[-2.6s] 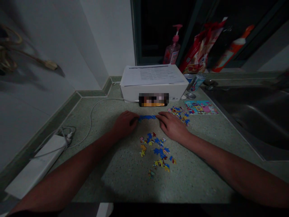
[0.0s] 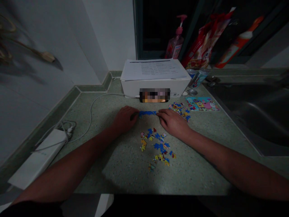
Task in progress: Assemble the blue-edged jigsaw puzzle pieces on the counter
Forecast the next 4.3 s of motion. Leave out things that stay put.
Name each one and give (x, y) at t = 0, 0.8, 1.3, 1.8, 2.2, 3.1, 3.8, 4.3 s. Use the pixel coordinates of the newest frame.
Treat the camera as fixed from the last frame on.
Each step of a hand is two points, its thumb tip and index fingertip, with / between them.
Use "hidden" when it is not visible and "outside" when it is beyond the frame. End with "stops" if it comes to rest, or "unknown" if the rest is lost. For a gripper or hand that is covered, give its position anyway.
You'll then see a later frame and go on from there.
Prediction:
right hand: (160, 118)/(156, 115) (163, 117)/(158, 115) (154, 129)/(149, 128) (158, 131)/(154, 134) (160, 135)/(157, 136) (164, 144)/(160, 146) (160, 148)/(156, 149) (160, 148)/(157, 148)

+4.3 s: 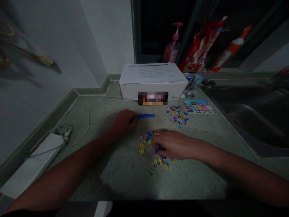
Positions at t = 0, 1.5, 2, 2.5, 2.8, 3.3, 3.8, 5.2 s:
blue puzzle piece: (157, 149) (155, 115) stops
right hand: (159, 152)/(156, 151) (156, 114)/(155, 115) (158, 114)/(156, 114) (159, 113)/(156, 113) (165, 107)/(164, 107) (167, 118)/(164, 119) (164, 121)/(160, 121) (158, 140)/(156, 139)

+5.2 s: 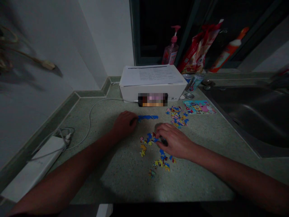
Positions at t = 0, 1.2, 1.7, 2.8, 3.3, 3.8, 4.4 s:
white and blue puzzle piece: (163, 140) (163, 140) (164, 136) (164, 133) (160, 119) stops
right hand: (159, 141)/(157, 141) (167, 132)/(163, 134) (165, 137)/(166, 137) (166, 136)/(163, 133) (162, 121)/(160, 119) stops

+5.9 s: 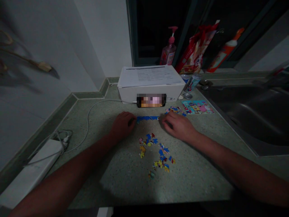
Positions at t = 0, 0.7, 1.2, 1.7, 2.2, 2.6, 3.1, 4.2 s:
right hand: (164, 122)/(163, 124) (162, 126)/(161, 128) (144, 140)/(145, 138) (142, 140)/(141, 141) (164, 127)/(162, 129) (160, 131)/(156, 132) (154, 135)/(153, 133) (161, 130)/(159, 132)

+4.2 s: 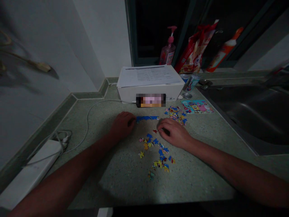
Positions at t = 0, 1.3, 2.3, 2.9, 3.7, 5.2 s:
right hand: (161, 130)/(159, 132) (160, 147)/(158, 149) (166, 149)/(162, 153) (163, 147)/(160, 149) (163, 139)/(160, 142) (149, 139)/(145, 139)

